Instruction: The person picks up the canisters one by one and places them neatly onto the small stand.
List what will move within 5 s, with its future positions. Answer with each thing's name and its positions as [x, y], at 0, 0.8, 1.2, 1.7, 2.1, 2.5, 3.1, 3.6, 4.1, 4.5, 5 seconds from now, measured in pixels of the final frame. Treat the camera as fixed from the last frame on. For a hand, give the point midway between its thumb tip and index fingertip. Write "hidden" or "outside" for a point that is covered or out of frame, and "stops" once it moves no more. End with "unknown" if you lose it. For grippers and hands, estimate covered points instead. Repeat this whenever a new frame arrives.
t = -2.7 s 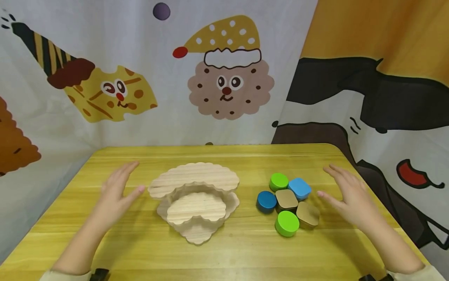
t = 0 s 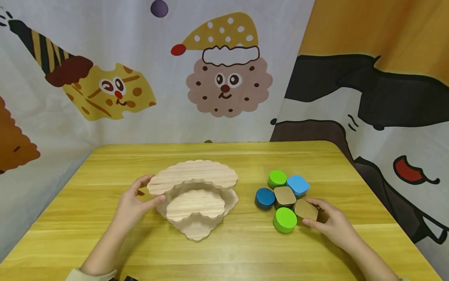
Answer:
gold square tin: [306, 210] [312, 203] [307, 196] [286, 186] [272, 182] [255, 176] [232, 170] [207, 170] [185, 170] [171, 171] [160, 175]
right hand: [306, 212] [315, 203] [309, 196] [289, 185] [273, 182] [255, 175] [232, 170] [207, 169] [184, 169] [168, 169] [157, 172]

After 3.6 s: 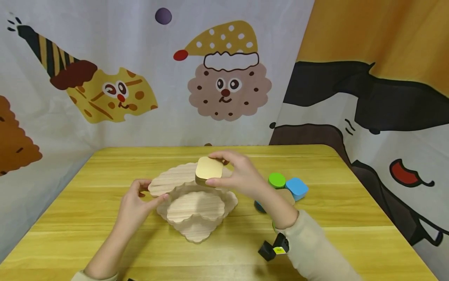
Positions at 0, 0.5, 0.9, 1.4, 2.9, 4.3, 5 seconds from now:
gold square tin: [208, 171] [187, 171] [173, 172] [161, 176] stops
right hand: [208, 170] [185, 170] [170, 170] [159, 173] [172, 170] [268, 183] [296, 179]

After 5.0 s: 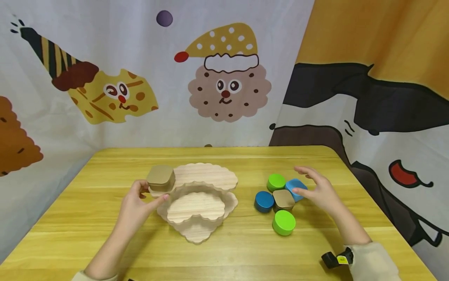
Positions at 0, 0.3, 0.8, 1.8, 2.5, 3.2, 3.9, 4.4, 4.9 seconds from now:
light blue square tin: [296, 189] [296, 189] [296, 189] [297, 189] [299, 183] [289, 179] [261, 178] [238, 172] [220, 168]
right hand: [296, 179] [298, 183] [298, 188] [299, 187] [300, 180] [290, 177] [261, 175] [237, 171] [218, 166]

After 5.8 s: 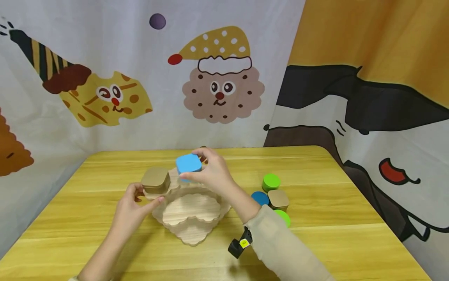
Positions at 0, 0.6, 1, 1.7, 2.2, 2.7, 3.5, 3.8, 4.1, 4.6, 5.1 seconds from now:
right hand: [187, 164] [181, 165] [179, 167] [182, 164] [204, 166] [232, 179] [276, 188] [283, 194] [285, 197] [283, 198] [282, 199]

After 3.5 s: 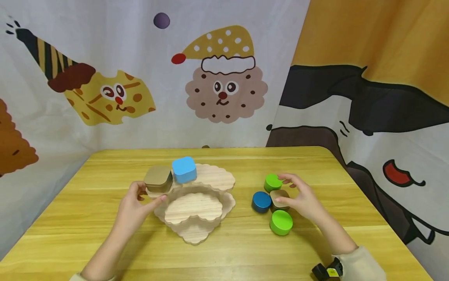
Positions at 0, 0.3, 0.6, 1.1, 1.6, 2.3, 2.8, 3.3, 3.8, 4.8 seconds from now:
gold square tin: [279, 200] [279, 200] [279, 200] [281, 201] [281, 201] [282, 198] [283, 194] [282, 190] [275, 183] [237, 173]
right hand: [278, 188] [285, 194] [288, 197] [285, 199] [284, 199] [287, 196] [288, 193] [287, 190] [280, 183] [242, 172]

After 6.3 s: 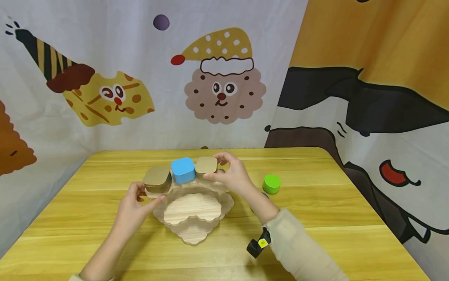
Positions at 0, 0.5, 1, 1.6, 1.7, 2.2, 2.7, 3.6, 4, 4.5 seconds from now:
right hand: [209, 167] [210, 167] [220, 167] [248, 183] [252, 186] [270, 201] [281, 216] [281, 222] [281, 222] [278, 218]

